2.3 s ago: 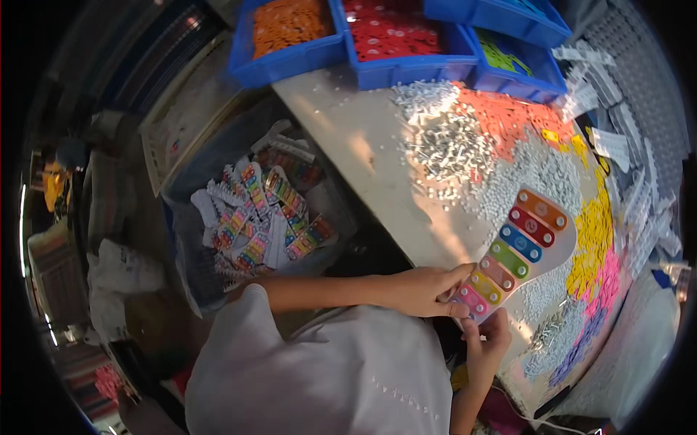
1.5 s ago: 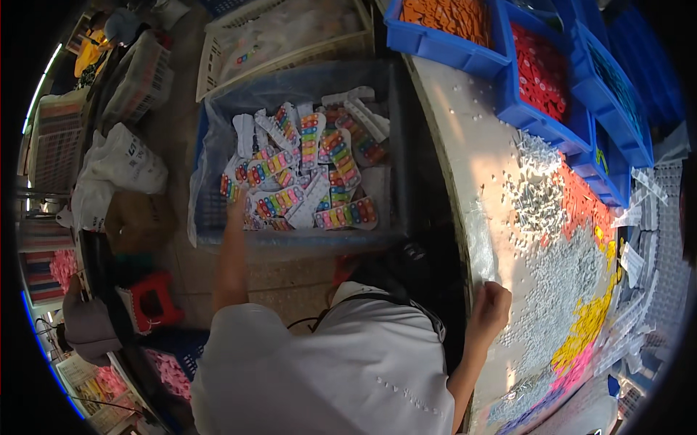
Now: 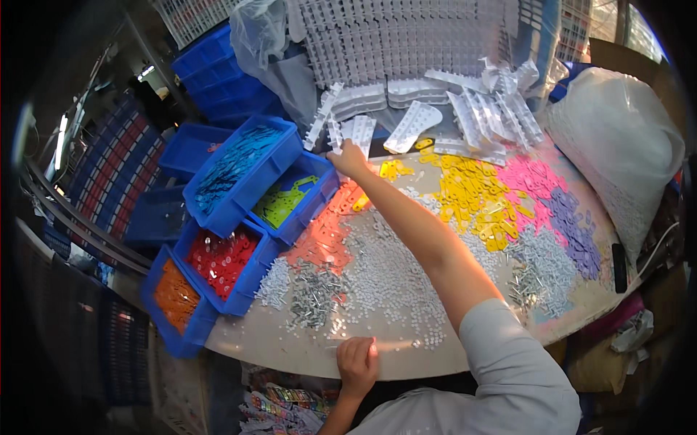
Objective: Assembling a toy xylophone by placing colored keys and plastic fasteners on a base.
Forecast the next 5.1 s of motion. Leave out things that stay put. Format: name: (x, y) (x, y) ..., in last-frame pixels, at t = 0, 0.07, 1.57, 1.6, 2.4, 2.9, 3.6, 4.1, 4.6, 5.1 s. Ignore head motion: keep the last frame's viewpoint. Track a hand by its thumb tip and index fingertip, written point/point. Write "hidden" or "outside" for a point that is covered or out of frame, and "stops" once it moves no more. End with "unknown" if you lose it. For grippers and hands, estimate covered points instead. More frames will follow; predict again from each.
white plastic xylophone base: (335, 134) (326, 140) (390, 311) (392, 311) (412, 321) stops
left hand: (371, 351)/(369, 345) (370, 350)/(367, 343) (371, 351)/(373, 336) (374, 353)/(379, 336) (408, 357)/(406, 333) (329, 313)/(331, 309) (385, 296)/(382, 290) (404, 288)/(400, 283) (345, 261)/(341, 262) (344, 265)/(336, 264)
right hand: (318, 163)/(332, 152) (322, 161)/(337, 151) (474, 286)/(477, 280) (481, 281)/(484, 275) (501, 255)/(499, 247) (435, 291)/(436, 284) (437, 276)/(433, 268) (504, 289)/(504, 275) (503, 279)/(502, 274) (430, 300)/(433, 294)

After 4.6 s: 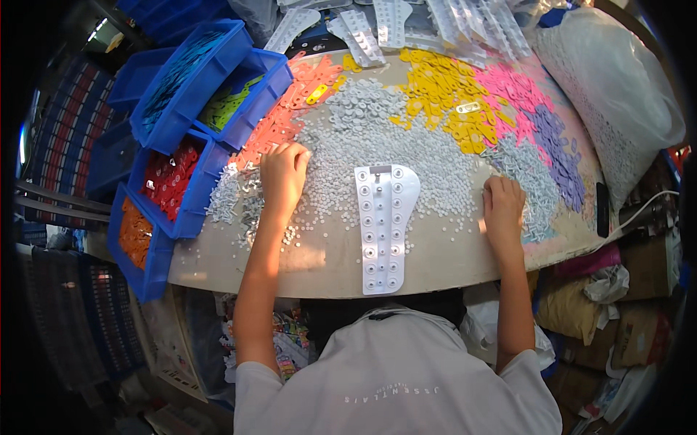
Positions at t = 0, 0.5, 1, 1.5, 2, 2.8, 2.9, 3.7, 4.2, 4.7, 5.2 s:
left hand: (309, 154)/(304, 155) (310, 160)/(301, 159) (321, 174)/(321, 171) (374, 219)/(373, 211) (339, 165)/(337, 161) (319, 160)/(315, 156) (340, 185)/(341, 175) (377, 236)/(380, 229) (308, 155)/(308, 148) (306, 142)/(309, 139) (362, 231)/(365, 224)
right hand: (488, 193)/(488, 188) (405, 202)/(408, 196) (390, 208)/(385, 197) (493, 212)/(494, 194) (490, 207)/(493, 202) (484, 206)/(486, 201) (483, 205)/(485, 200) (393, 251)/(392, 235) (391, 255)/(385, 238) (497, 211)/(498, 204) (492, 213)/(490, 204)

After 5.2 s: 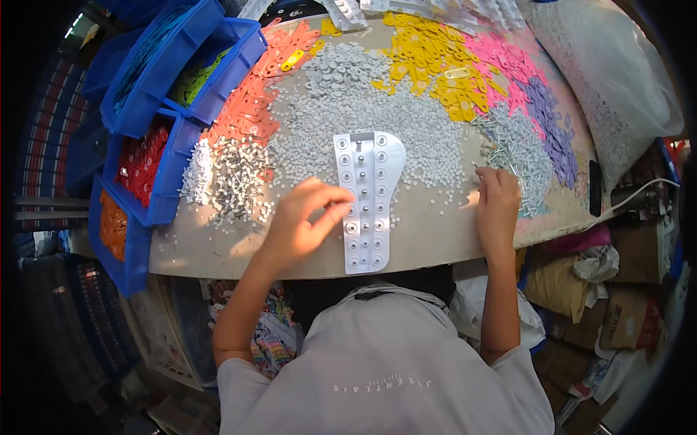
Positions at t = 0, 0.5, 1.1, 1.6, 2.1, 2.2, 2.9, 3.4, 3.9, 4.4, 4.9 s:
left hand: (343, 206)/(347, 197) (364, 240)/(361, 234) (355, 248)/(362, 242) (344, 225)/(355, 218) (343, 143)/(337, 120) (347, 140)/(345, 128) (341, 98)/(341, 95) (338, 96)/(338, 94) (345, 161)/(345, 157) (345, 156)/(341, 153) (352, 129)/(348, 127)
right hand: (484, 186)/(481, 176) (447, 208)/(443, 195) (373, 260)/(375, 254) (374, 270)/(372, 265) (408, 187)/(409, 175) (411, 152)/(410, 140) (384, 80)/(391, 79) (386, 138)/(387, 133) (386, 152)/(387, 148) (388, 153)/(389, 148) (397, 144)/(396, 139)

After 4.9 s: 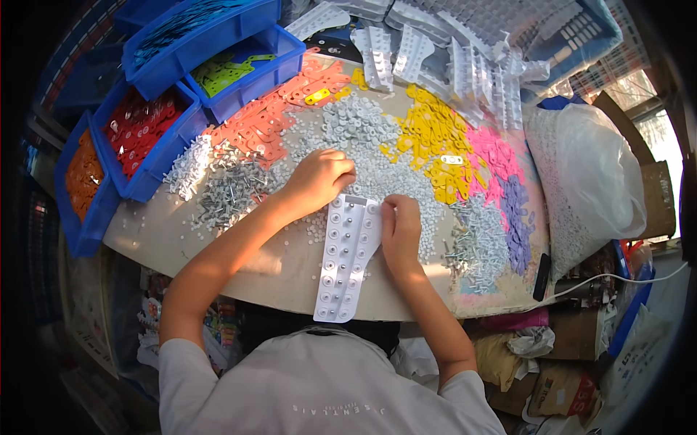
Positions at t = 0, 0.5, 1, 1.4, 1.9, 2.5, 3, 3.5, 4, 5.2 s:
left hand: (350, 182)/(347, 178) (353, 188)/(356, 184) (352, 178)/(355, 171) (336, 214)/(339, 208) (336, 219)/(337, 213) (330, 141)/(328, 140) (327, 141)/(326, 134) (327, 172)/(326, 165) (333, 239)/(338, 234) (339, 141)/(338, 137)
right hand: (385, 207)/(386, 203) (389, 148)/(392, 145) (374, 148)/(379, 144) (387, 206)/(387, 203) (372, 225)/(374, 220) (376, 226)/(376, 220) (401, 165)/(400, 161) (395, 160)/(399, 159) (369, 240)/(373, 235) (375, 100)/(371, 101)

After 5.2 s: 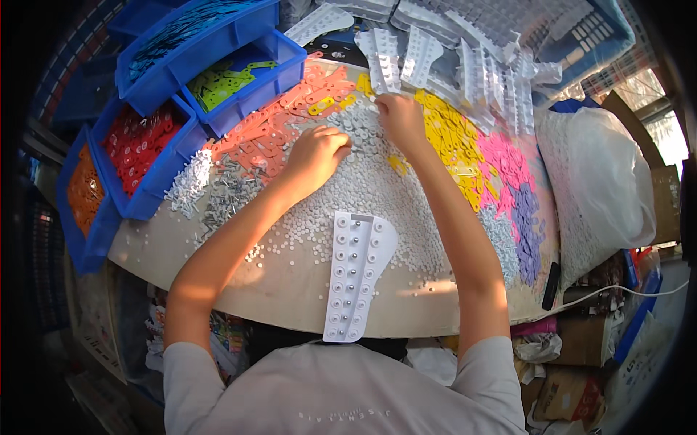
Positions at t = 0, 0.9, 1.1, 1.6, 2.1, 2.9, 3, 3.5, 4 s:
left hand: (345, 152)/(345, 148) (343, 215)/(347, 208) (337, 269)/(339, 263) (341, 271)/(340, 265) (337, 166)/(335, 161) (343, 169)/(340, 162) (340, 198)/(338, 190) (338, 290)/(338, 283) (340, 287)/(338, 282)
right hand: (383, 107)/(378, 108) (393, 242)/(394, 236) (383, 272)/(383, 267) (372, 275)/(375, 270) (377, 273)/(379, 271) (398, 152)/(398, 149) (394, 150)/(395, 148) (395, 220)/(394, 215) (370, 290)/(370, 284)

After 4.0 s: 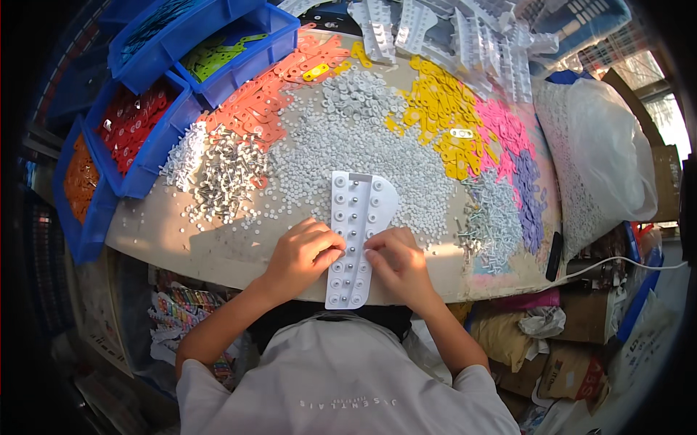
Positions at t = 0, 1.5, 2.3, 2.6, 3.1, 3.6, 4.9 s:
left hand: (340, 253)/(338, 247) (348, 113)/(348, 111) (352, 118)/(341, 114) (344, 216)/(343, 208) (343, 270)/(337, 266) (341, 270)/(338, 265) (329, 117)/(327, 112)
right hand: (371, 255)/(371, 248) (393, 108)/(396, 106) (399, 117)/(398, 113) (400, 116)/(400, 112) (381, 234)/(383, 228) (368, 264)/(371, 259) (397, 111)/(401, 110)

